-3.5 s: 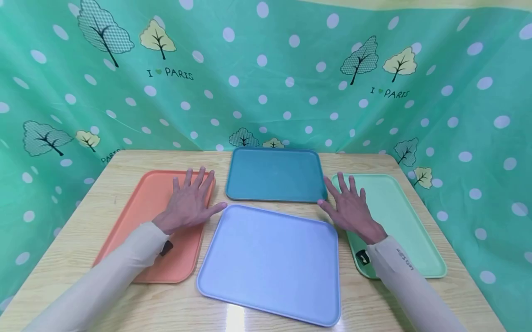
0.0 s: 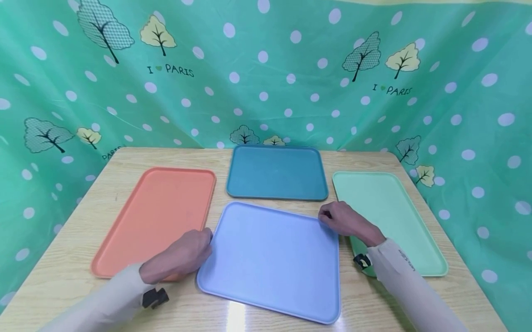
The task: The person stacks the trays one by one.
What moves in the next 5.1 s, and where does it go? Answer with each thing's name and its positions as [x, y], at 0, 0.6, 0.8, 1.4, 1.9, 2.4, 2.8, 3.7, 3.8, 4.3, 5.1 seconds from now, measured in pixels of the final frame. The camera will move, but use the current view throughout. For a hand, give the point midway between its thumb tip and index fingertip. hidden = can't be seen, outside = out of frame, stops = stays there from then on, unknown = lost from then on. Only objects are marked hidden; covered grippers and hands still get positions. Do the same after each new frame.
left hand: [204, 248] [201, 255] [202, 254] [204, 247] [203, 238] [209, 226] [215, 220] [218, 216] [218, 217] [221, 212] [226, 205]
right hand: [318, 220] [319, 221] [319, 221] [320, 225] [315, 229] [313, 230] [310, 230] [312, 231] [314, 232] [317, 239] [313, 257]

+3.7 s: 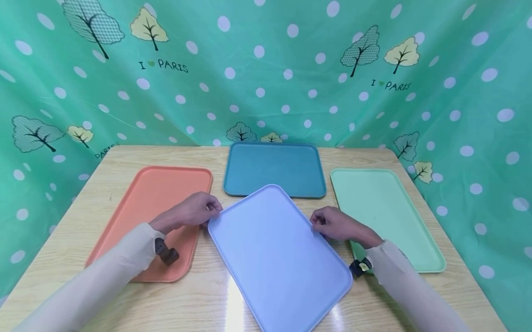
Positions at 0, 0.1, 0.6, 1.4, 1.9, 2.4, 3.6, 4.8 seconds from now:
lavender tray: [277, 254] [278, 254] [279, 258] [268, 262] [265, 261] stops
left hand: [215, 216] [215, 216] [218, 211] [223, 204] [226, 201] [228, 199] [221, 189] [219, 171]
right hand: [310, 230] [312, 231] [315, 238] [311, 256] [310, 260] [309, 261] [317, 239] [318, 194]

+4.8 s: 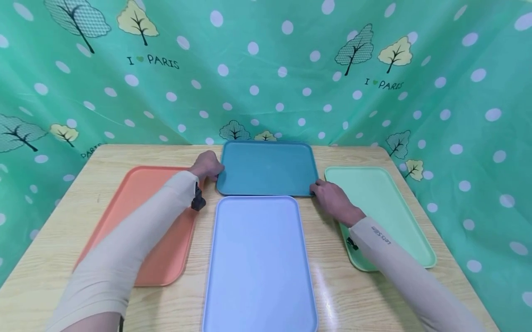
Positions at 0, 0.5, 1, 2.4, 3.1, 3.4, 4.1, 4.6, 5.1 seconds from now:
teal tray: [268, 168] [268, 167] [268, 166] [265, 173] [264, 180] [265, 185] [264, 201] [263, 211] [262, 216]
left hand: [212, 171] [213, 170] [212, 167] [206, 166] [202, 170] [201, 172] [208, 179] [211, 182] [212, 184]
right hand: [313, 193] [312, 195] [312, 191] [307, 206] [304, 220] [304, 228] [294, 255] [286, 275] [279, 283]

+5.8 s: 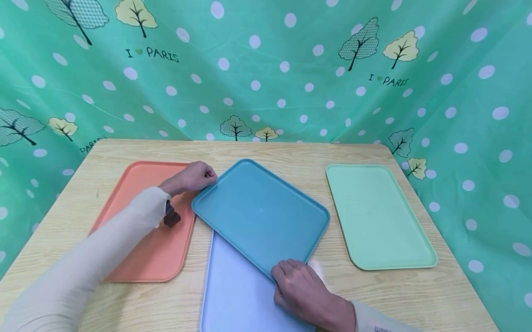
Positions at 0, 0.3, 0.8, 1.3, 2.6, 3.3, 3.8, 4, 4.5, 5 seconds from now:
teal tray: [262, 214] [262, 214] [261, 215] [262, 216] [260, 228] [255, 248] [256, 256] stops
left hand: [209, 183] [207, 179] [196, 192] [192, 200] [197, 184] [215, 186] [221, 190] [222, 191] [225, 193] [226, 191]
right hand: [277, 286] [273, 287] [302, 231] [324, 204] [320, 232] [313, 286] [312, 299] [312, 301] stops

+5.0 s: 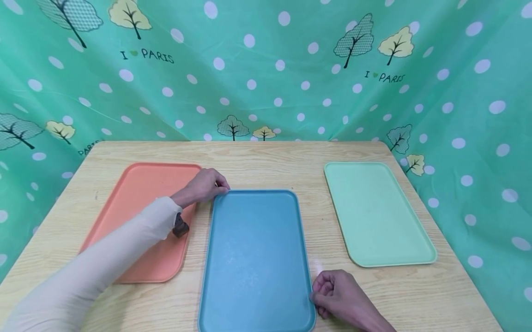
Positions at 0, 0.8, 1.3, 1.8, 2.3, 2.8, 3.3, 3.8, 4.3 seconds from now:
mint green tray: [375, 210] [375, 210] [375, 210] [375, 210] [375, 210] [375, 211] [375, 212] [372, 209] [359, 205]
left hand: [223, 191] [268, 183] [303, 194] [317, 202] [322, 202] [329, 207] [334, 210] [329, 206] [314, 202]
right hand: [311, 302] [364, 239] [400, 219] [420, 216] [424, 219] unknown

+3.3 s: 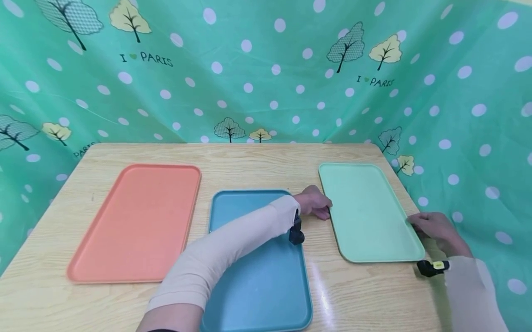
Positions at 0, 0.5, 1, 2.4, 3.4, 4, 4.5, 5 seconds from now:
mint green tray: [368, 209] [365, 207] [352, 203] [287, 210] [255, 235] [249, 242] [247, 248] [249, 251]
left hand: [329, 209] [324, 205] [310, 201] [239, 213] [202, 238] [197, 245] [197, 249] [198, 251]
right hand: [410, 222] [403, 222] [394, 219] [335, 223] [304, 249] [298, 257] [297, 263] [299, 267]

